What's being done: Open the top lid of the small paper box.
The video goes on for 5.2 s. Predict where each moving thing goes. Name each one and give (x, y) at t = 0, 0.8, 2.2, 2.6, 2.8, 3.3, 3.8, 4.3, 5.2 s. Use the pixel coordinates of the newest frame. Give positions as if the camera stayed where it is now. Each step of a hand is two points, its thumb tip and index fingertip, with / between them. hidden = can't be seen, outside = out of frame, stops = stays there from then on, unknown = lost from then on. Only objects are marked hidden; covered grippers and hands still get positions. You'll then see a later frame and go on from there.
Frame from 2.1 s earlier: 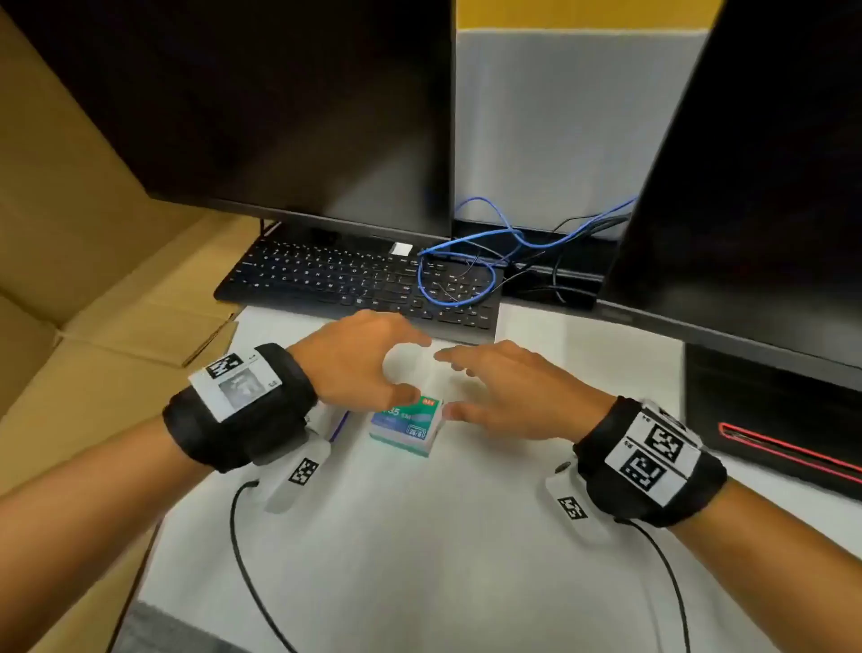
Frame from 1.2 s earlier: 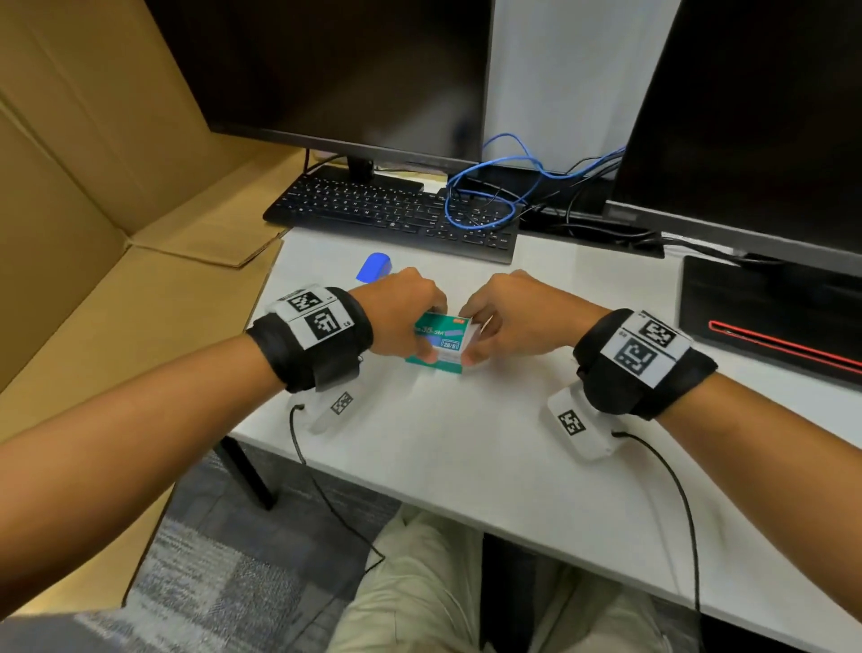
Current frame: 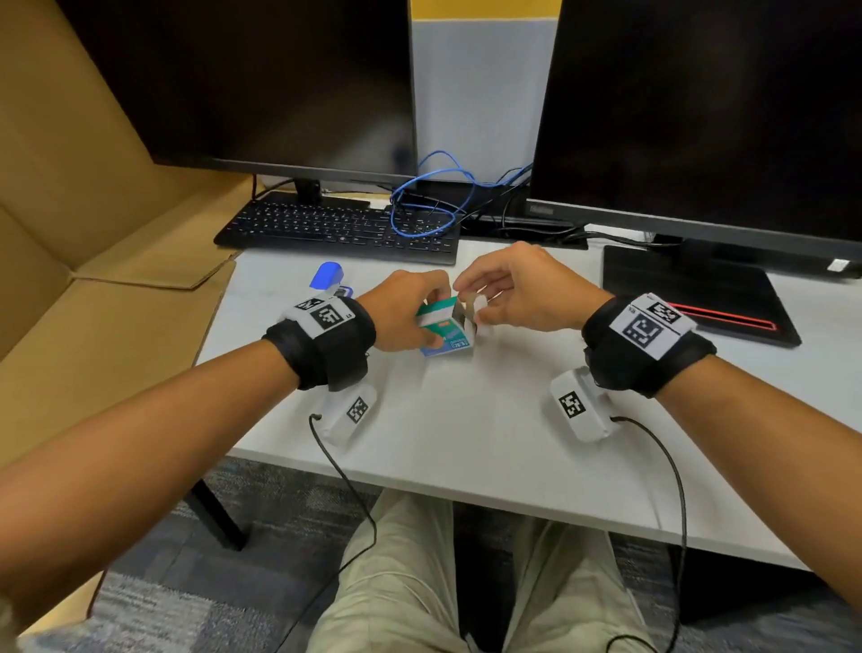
left hand: (439, 342)/(439, 307) (458, 337)/(424, 288) (450, 329)/(449, 297) (446, 334)/(457, 311) (446, 334)/(457, 315) (445, 339)/(436, 304) (445, 337)/(412, 318) stops
right hand: (477, 318)/(457, 290) (473, 301)/(448, 308) (455, 301)/(461, 301) (476, 306)/(469, 309) (476, 308)/(468, 310) (478, 305)/(466, 317) (460, 309)/(459, 316) (449, 314)/(443, 322) (496, 226)/(471, 224)

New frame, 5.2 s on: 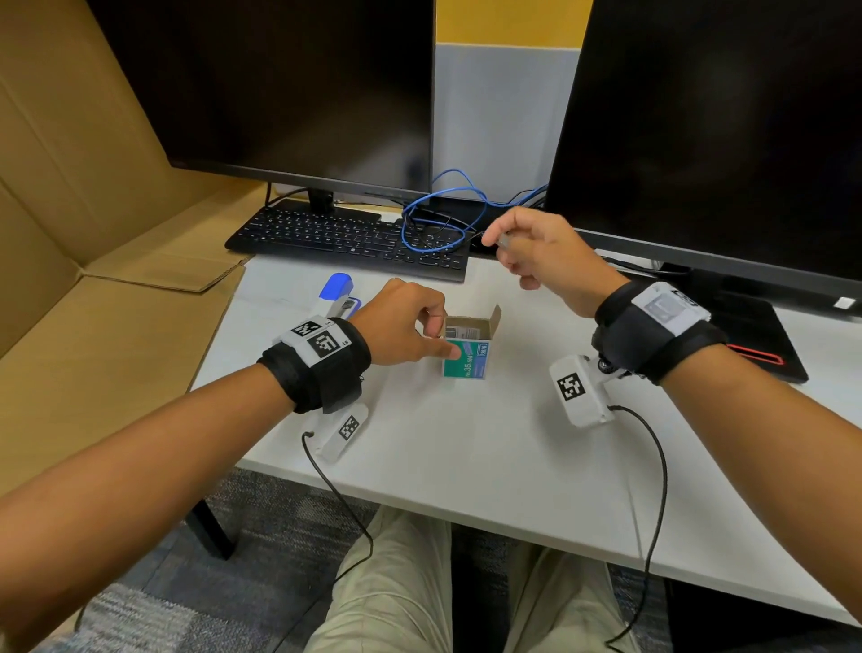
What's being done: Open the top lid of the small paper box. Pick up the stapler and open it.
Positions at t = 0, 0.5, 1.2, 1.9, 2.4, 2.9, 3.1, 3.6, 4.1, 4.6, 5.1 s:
small green paper staple box: (467, 351) (469, 356) (471, 353) (476, 349) (475, 352) (477, 352) (476, 347) (481, 322) (479, 321) (484, 320) (507, 309)
blue and white stapler: (334, 299) (334, 299) (334, 299) (334, 299) (334, 299) (334, 299) (334, 299) (334, 299) (320, 311) (369, 324) (451, 342)
strip of metal staples: (504, 241) (528, 294) (526, 286) (524, 277) (520, 303) (522, 307) (512, 310) hidden hidden hidden hidden
left hand: (456, 351)/(426, 336) (456, 340)/(448, 307) (463, 332)/(463, 327) (471, 333)/(476, 302) (467, 327)/(467, 320) (473, 338)/(472, 330) (465, 339)/(470, 328) (398, 322)/(398, 291) (329, 331)/(319, 290) (370, 335)/(371, 307) (422, 346)/(445, 321)
right hand: (510, 247)/(486, 245) (481, 302)/(518, 318) (472, 324)/(481, 304) (480, 292)/(483, 289) (478, 328)/(489, 324) (479, 329)/(485, 320) (475, 337)/(477, 308) (472, 319)/(478, 279) (445, 319)/(453, 297) (481, 308)/(471, 265) (514, 306)/(519, 287)

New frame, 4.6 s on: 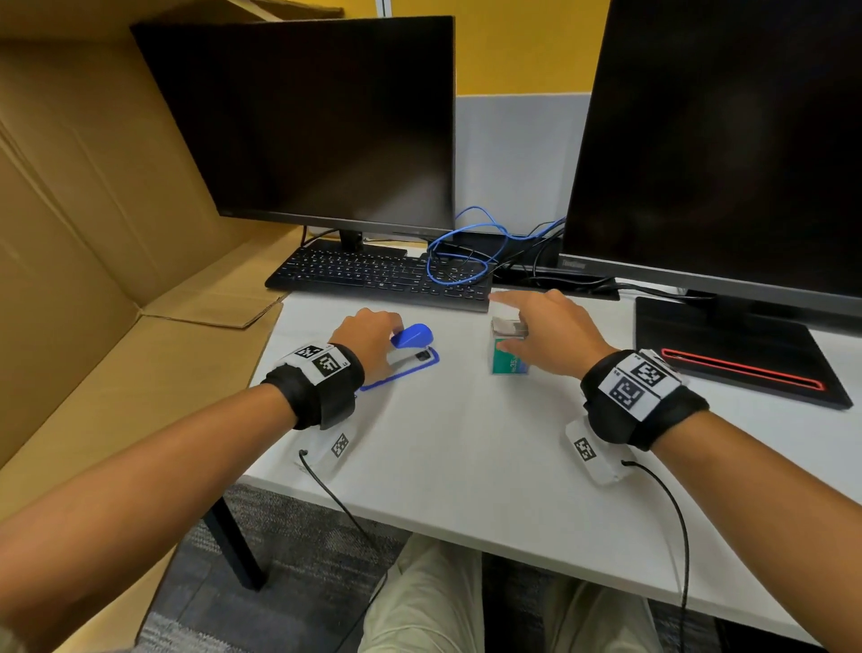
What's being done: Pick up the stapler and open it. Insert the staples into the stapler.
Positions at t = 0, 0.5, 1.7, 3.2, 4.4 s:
small green paper staple box: (508, 349) (530, 338) stops
blue and white stapler: (401, 357) (472, 373) (508, 385) (522, 390) (525, 390)
left hand: (399, 366)/(399, 339) (448, 375)/(470, 351) (495, 326)/(495, 310) (479, 437)/(510, 372) (489, 376)/(495, 369)
right hand: (505, 338)/(494, 297) (537, 335)/(541, 316) (535, 391)/(537, 372) (546, 373)/(547, 352) (547, 345)/(547, 360)

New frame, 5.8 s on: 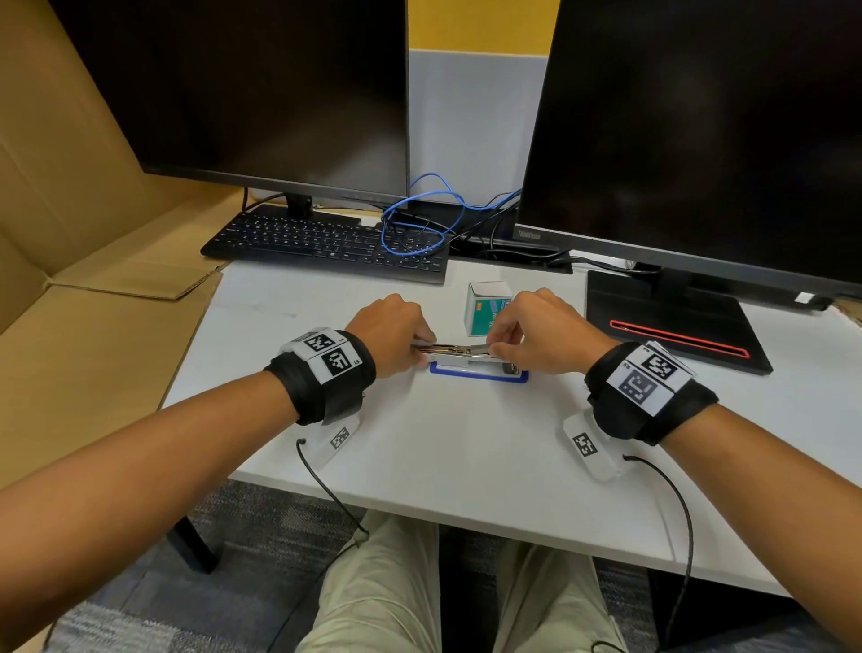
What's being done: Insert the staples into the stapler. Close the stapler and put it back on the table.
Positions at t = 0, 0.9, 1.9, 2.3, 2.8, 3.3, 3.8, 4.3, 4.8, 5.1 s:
blue and white stapler: (474, 362) (473, 364) (475, 362) (474, 361) (476, 360) (478, 357) (483, 353) (482, 356) (459, 354) (426, 352)
left hand: (423, 355)/(429, 349) (427, 356)/(437, 350) (425, 355)/(438, 348) (404, 360)/(418, 348) (399, 340)/(392, 324) (466, 332)/(465, 294) (494, 349)/(497, 323) (509, 367)/(494, 337) (459, 360)/(463, 333) (433, 359)/(434, 320)
right hand: (494, 348)/(489, 343) (500, 349)/(498, 347) (493, 355)/(482, 347) (513, 358)/(500, 347) (512, 354)/(501, 347) (509, 355)/(499, 349) (513, 363)/(523, 349) (510, 350)/(502, 325) (488, 305)/(490, 305) (497, 302)/(489, 295)

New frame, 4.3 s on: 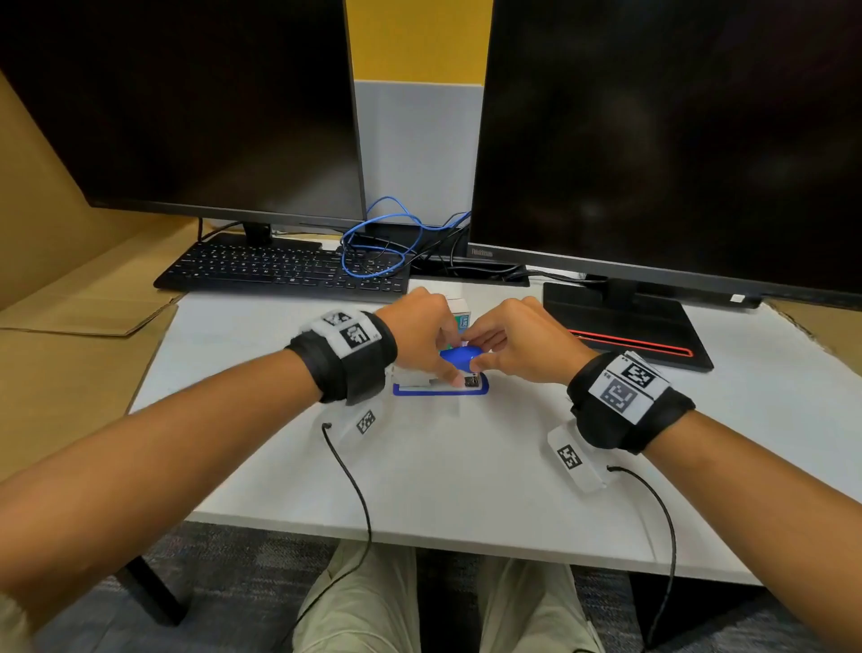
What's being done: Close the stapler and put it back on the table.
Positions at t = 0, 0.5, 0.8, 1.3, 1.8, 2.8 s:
small green paper staple box: (455, 315) (443, 326) (445, 328) (414, 332) (375, 326) (366, 322)
blue and white stapler: (442, 373) (419, 372) (387, 373) (331, 357) (287, 340) (287, 341)
left hand: (467, 383)/(453, 353) (420, 378)/(423, 352) (395, 380)/(393, 341) (345, 349)/(353, 307) (299, 336)/(306, 294) (297, 337)/(303, 295)
right hand: (467, 366)/(459, 342) (444, 323)/(446, 322) (455, 319)/(446, 313) (418, 321)/(418, 316) (374, 316)/(377, 308) (365, 310)/(366, 302)

